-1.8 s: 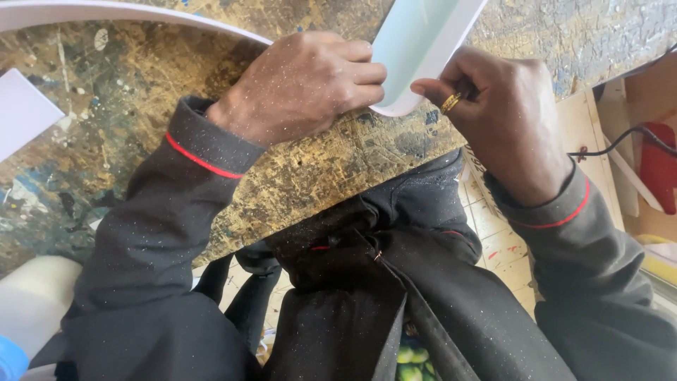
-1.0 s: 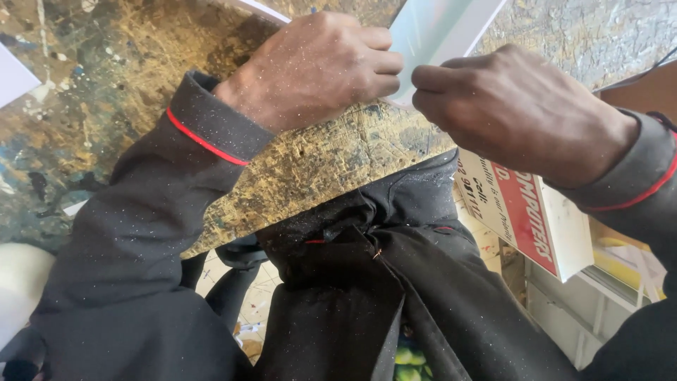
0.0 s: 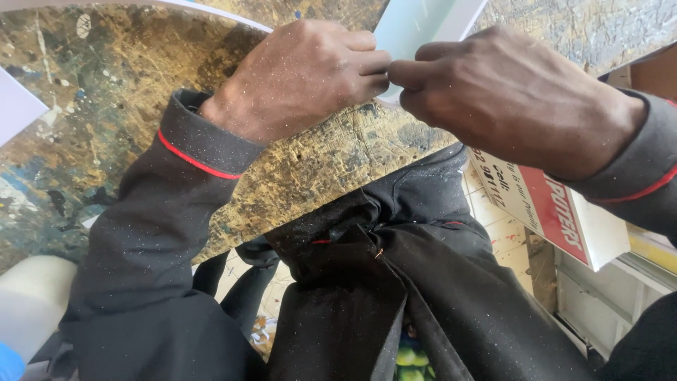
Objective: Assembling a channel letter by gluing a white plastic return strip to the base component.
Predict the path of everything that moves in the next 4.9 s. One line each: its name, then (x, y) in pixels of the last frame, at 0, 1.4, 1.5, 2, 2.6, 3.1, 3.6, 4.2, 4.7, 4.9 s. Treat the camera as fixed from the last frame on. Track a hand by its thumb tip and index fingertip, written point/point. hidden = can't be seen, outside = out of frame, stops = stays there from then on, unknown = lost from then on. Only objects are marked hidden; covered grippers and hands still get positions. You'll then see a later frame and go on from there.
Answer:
pale blue channel letter base with white rim: (425, 26) (429, 29) (426, 23) (447, 4) outside outside outside outside outside outside
long white plastic return strip: (212, 11) (238, 19) (226, 11) outside outside outside (191, 35) (233, 64) (269, 60) (269, 64)
left hand: (363, 72)/(360, 90) (366, 62)/(359, 79) (365, 63)/(363, 79) (374, 63)/(363, 74) (376, 70)/(384, 63) (367, 67)/(378, 69) (404, 87)/(407, 87) (422, 83)/(416, 89) stops
right hand: (419, 102)/(437, 112) (427, 103)/(444, 117) (428, 104)/(441, 113) (427, 110)/(449, 122) (427, 113)/(445, 121) outside outside outside (461, 20)/outside (459, 23)/(445, 2)

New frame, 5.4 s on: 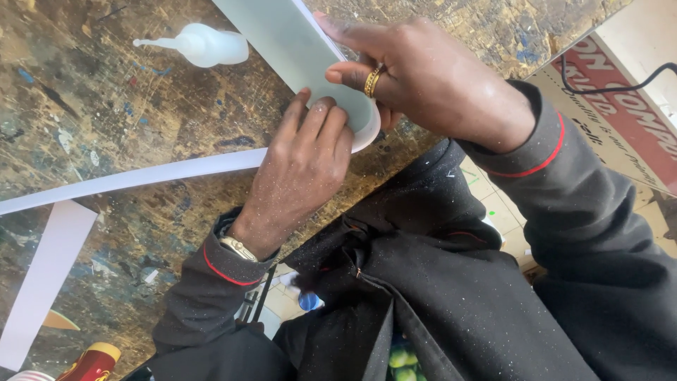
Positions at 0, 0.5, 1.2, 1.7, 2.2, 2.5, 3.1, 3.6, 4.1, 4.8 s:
pale blue channel letter base with white rim: (288, 48) (248, 13) (278, 11) outside (264, 9) (270, 16) (276, 8) (269, 5) (269, 13) (295, 55)
long white plastic return strip: (180, 169) (157, 172) (189, 148) (202, 131) (174, 145) (156, 159) (176, 165) (172, 162) (175, 166) (189, 180)
small white glue bottle with nozzle: (214, 47) (214, 47) outside (437, 132) (502, 25) (384, 18) (337, 71) (333, 75) (357, 72) outside
left hand: (342, 125)/(340, 129) (337, 130)/(346, 129) (344, 122)/(343, 138) (342, 117)/(344, 134) (340, 122)/(341, 132) (343, 123)/(338, 123) (340, 128)/(341, 111) (342, 129)/(343, 109) (346, 130)/(336, 125) (337, 127)/(336, 131)
right hand: (333, 75)/(322, 50) (254, 84)/outside (429, 8)/outside (426, 141)/(403, 128) (466, 40)/outside (342, 43)/(344, 11) (310, 89)/(324, 58) (305, 92)/(323, 59) (330, 78)/(337, 50) (423, 33)/outside

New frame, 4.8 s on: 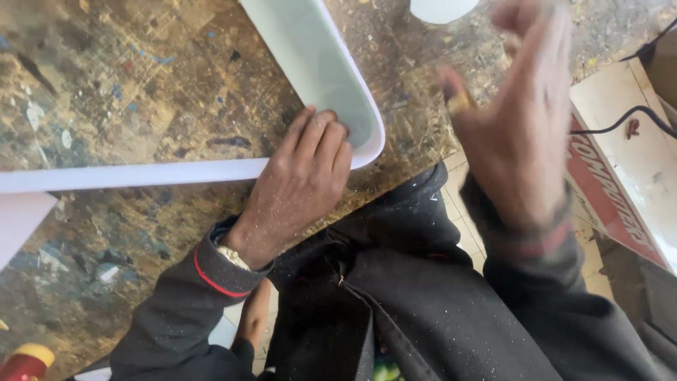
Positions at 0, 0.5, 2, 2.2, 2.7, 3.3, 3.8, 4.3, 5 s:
pale blue channel letter base with white rim: (312, 64) (339, 101) (312, 15) (313, 17) (322, 12) (333, 11) (328, 14) (327, 15) (329, 37)
long white plastic return strip: (180, 173) (194, 177) (153, 116) (154, 68) (192, 32) (280, 23) (282, 29) (277, 32) (273, 49)
left hand: (342, 140)/(339, 144) (341, 143)/(345, 136) (321, 136)/(324, 124) (324, 126)/(315, 133) (336, 123)/(328, 133) (335, 121)/(324, 127) (331, 108)/(322, 128) (329, 109)/(320, 126) (331, 100)/(320, 130)
right hand: (435, 66)/(498, 3) (390, 147)/(419, 180) (406, 176)/(391, 147) (408, 174)/(388, 143) (412, 166)/(378, 135) (421, 171)/(378, 145) (429, 162)/(381, 144) (429, 165)/(380, 144) (414, 169)/(377, 145)

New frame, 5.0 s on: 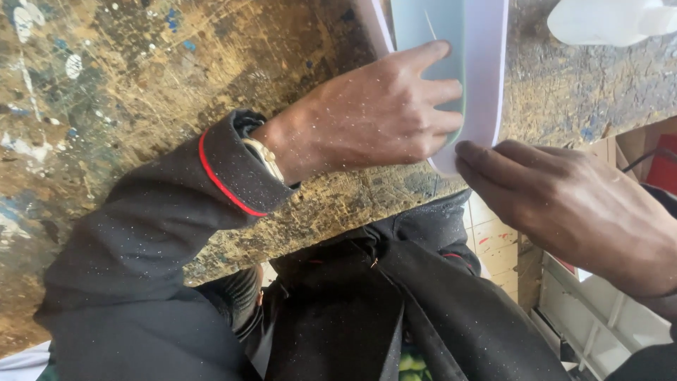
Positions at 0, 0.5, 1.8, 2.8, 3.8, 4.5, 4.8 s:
pale blue channel letter base with white rim: (450, 32) (444, 48) (452, 56) (450, 53) (449, 46) (442, 41) (439, 31)
long white plastic return strip: (376, 26) (362, 42) (358, 39) (363, 44) (369, 40) (374, 37) (360, 24)
left hand: (430, 102)/(407, 131) (426, 115)/(411, 135) (418, 109)/(407, 129) (421, 121)/(414, 128) (418, 116)/(423, 122) (428, 120)/(423, 129) (419, 124)/(434, 117)
right hand: (503, 190)/(467, 158) (495, 180)/(469, 164) (502, 185)/(457, 156) (497, 181)/(464, 163) (492, 181)/(465, 165) (488, 182)/(469, 171) (501, 191)/(465, 164)

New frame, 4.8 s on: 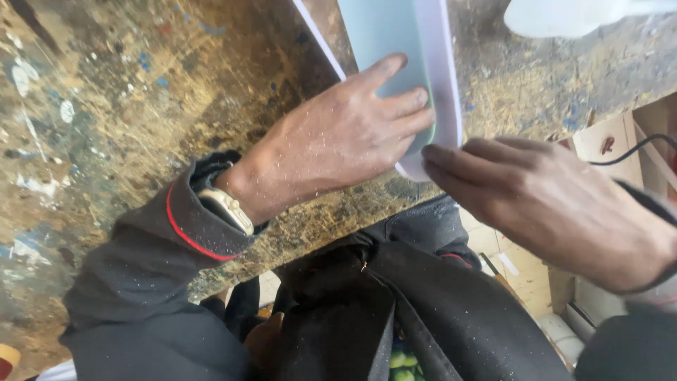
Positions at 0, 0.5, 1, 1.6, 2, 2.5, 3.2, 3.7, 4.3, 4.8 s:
pale blue channel letter base with white rim: (397, 37) outside outside outside outside outside outside outside (254, 3) (274, 65)
long white plastic return strip: (319, 38) outside outside outside outside outside outside outside (55, 66) (81, 93)
small white glue bottle with nozzle: (561, 15) (542, 31) (565, 180) (478, 167) (482, 163) (510, 91) outside stops
left hand: (389, 128)/(404, 120) (386, 127)/(382, 128) (397, 134)/(394, 121) (405, 136)/(385, 125) (407, 133)/(387, 130) (406, 129)/(388, 129) (392, 127)/(400, 128) (404, 138)/(405, 135) (403, 143)/(412, 132) (430, 180)/(434, 170)
right hand: (476, 188)/(436, 164) (521, 25)/outside (538, 178)/(560, 132) (453, 155)/(464, 132) (453, 145)/(461, 129) unknown

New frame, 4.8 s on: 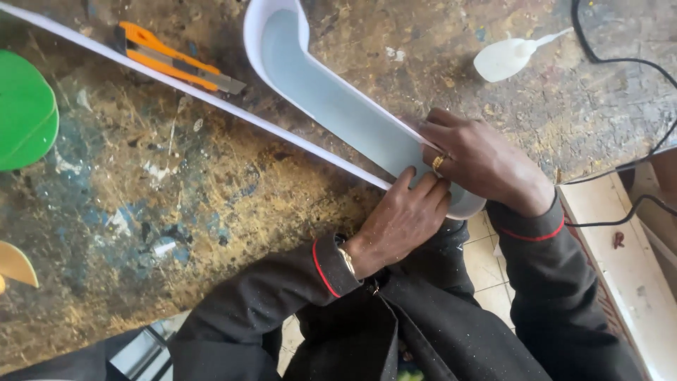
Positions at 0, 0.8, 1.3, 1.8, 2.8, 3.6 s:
pale blue channel letter base with white rim: (338, 106) (298, 158) (299, 120) (305, 112) (309, 122) (311, 120)
long white plastic return strip: (222, 106) (187, 154) (223, 138) (295, 138) (296, 144) (296, 154)
left hand: (436, 202)/(440, 195) (418, 209)/(421, 202) (417, 154)/(422, 140) (420, 142)/(419, 139) (400, 140)/(396, 148) (401, 130)/(392, 152)
right hand: (425, 158)/(417, 149) (394, 166)/(354, 151) (405, 110)/(393, 77) (450, 133)/(445, 106) (447, 148)/(441, 148) (452, 149)/(437, 149)

